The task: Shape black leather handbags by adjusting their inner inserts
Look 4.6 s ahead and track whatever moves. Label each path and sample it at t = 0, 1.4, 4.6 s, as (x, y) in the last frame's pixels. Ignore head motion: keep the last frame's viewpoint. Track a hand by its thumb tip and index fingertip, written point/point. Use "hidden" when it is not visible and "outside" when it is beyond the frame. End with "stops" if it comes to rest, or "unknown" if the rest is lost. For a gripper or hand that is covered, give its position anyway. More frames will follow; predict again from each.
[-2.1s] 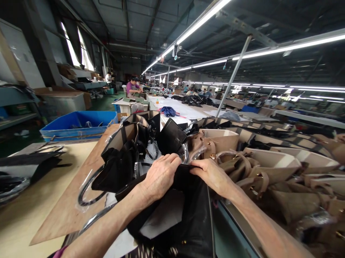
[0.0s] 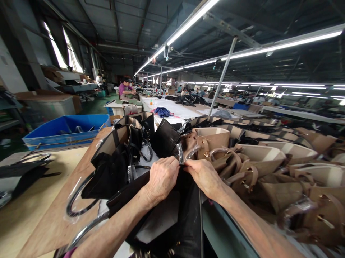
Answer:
black leather handbag: (170, 211) (162, 210) hidden
black leather handbag: (109, 171) (109, 171) (105, 177)
left hand: (178, 165)/(176, 170) (166, 164)/(165, 168) (57, 211)/(61, 190)
right hand: (186, 168)/(182, 170) (172, 166)/(175, 168) (124, 168)/(127, 170)

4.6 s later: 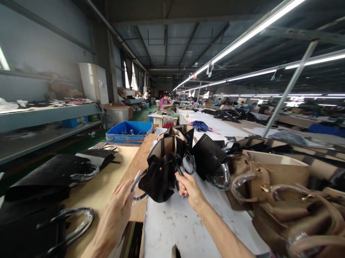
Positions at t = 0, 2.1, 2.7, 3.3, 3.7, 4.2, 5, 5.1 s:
black leather handbag: (160, 176) (207, 206) (205, 204) (211, 203) (208, 201) (204, 202) (216, 211) (218, 211)
left hand: (137, 189)/(138, 175) (185, 221)/(182, 225) (186, 178)/(203, 174) (207, 184)/(221, 181) (203, 177)/(207, 178) (200, 182)/(213, 183) (202, 174)/(198, 177) (199, 171)/(196, 174)
right hand: (178, 173)/(177, 176) (240, 230)/(241, 213) (223, 202)/(219, 186) (223, 200)/(220, 192) (220, 196)/(217, 187) (219, 196)/(215, 188) (229, 193)/(224, 185) (229, 189)/(226, 183)

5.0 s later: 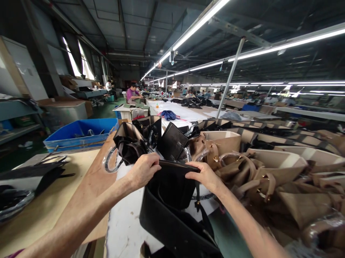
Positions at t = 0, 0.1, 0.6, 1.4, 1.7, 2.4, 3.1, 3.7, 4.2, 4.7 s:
black leather handbag: (171, 201) (173, 200) (170, 199) (171, 199) (169, 200) (166, 198) (165, 197) (164, 195) (163, 199) (165, 208)
left hand: (159, 166)/(155, 171) (157, 164)/(153, 168) (156, 163)/(156, 167) (156, 163)/(156, 168) (156, 165)/(156, 169) (146, 166)/(147, 168) (144, 165)/(145, 165) (145, 164)/(147, 155) (146, 165)/(145, 154) (171, 162)/(171, 149)
right hand: (186, 177)/(182, 169) (186, 173)/(184, 167) (181, 176)/(180, 167) (182, 167)/(180, 169) (175, 164)/(177, 172) (171, 165)/(171, 171) (156, 162)/(156, 166) (152, 160)/(153, 165) (175, 170)/(184, 176) (183, 180)/(180, 173)

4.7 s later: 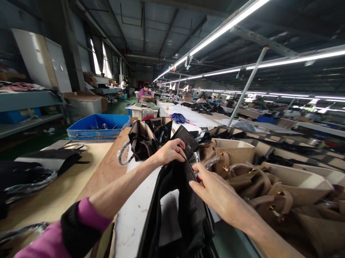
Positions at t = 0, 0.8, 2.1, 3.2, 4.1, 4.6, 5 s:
black leather handbag: (178, 204) (178, 217) (181, 194) (157, 192) (159, 193) stops
right hand: (197, 181)/(193, 174) (186, 169)/(183, 174) (188, 170)/(187, 168) (171, 169)/(171, 173) (174, 167)/(177, 173) stops

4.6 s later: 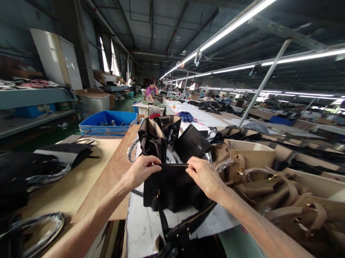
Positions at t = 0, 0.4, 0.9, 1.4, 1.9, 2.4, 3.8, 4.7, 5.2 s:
black leather handbag: (175, 197) (175, 195) (178, 197) (180, 198) (183, 199) (179, 206) (184, 197) (180, 196) (179, 197)
left hand: (161, 167)/(162, 166) (161, 166)/(163, 166) (161, 165)/(164, 169) (177, 169)/(178, 169) (186, 168)/(185, 173) (179, 170)/(184, 173) (198, 170)/(200, 169) (196, 168)/(194, 172) (165, 165)/(166, 168)
right hand: (190, 169)/(195, 176) (190, 168)/(195, 175) (191, 167)/(197, 175) (191, 165)/(197, 172) (212, 193)/(214, 176) (214, 175)/(211, 178) (207, 182)/(210, 182) (200, 170)/(201, 175) (200, 171)/(211, 182)

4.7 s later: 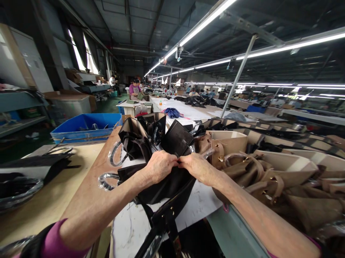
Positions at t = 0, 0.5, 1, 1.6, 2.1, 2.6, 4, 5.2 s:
black leather handbag: (162, 192) (159, 193) (155, 193) (190, 200) (169, 183) (155, 187) (153, 189) (156, 187)
left hand: (176, 162)/(175, 166) (143, 164)/(146, 167) (121, 172)/(127, 172) (118, 172)/(127, 159) (141, 180)/(142, 165) (130, 164)/(142, 155) (150, 161)/(147, 166) (145, 160)/(143, 164)
right hand: (180, 164)/(181, 169) (179, 165)/(189, 173) (178, 167)/(181, 172) (185, 162)/(184, 163) unknown

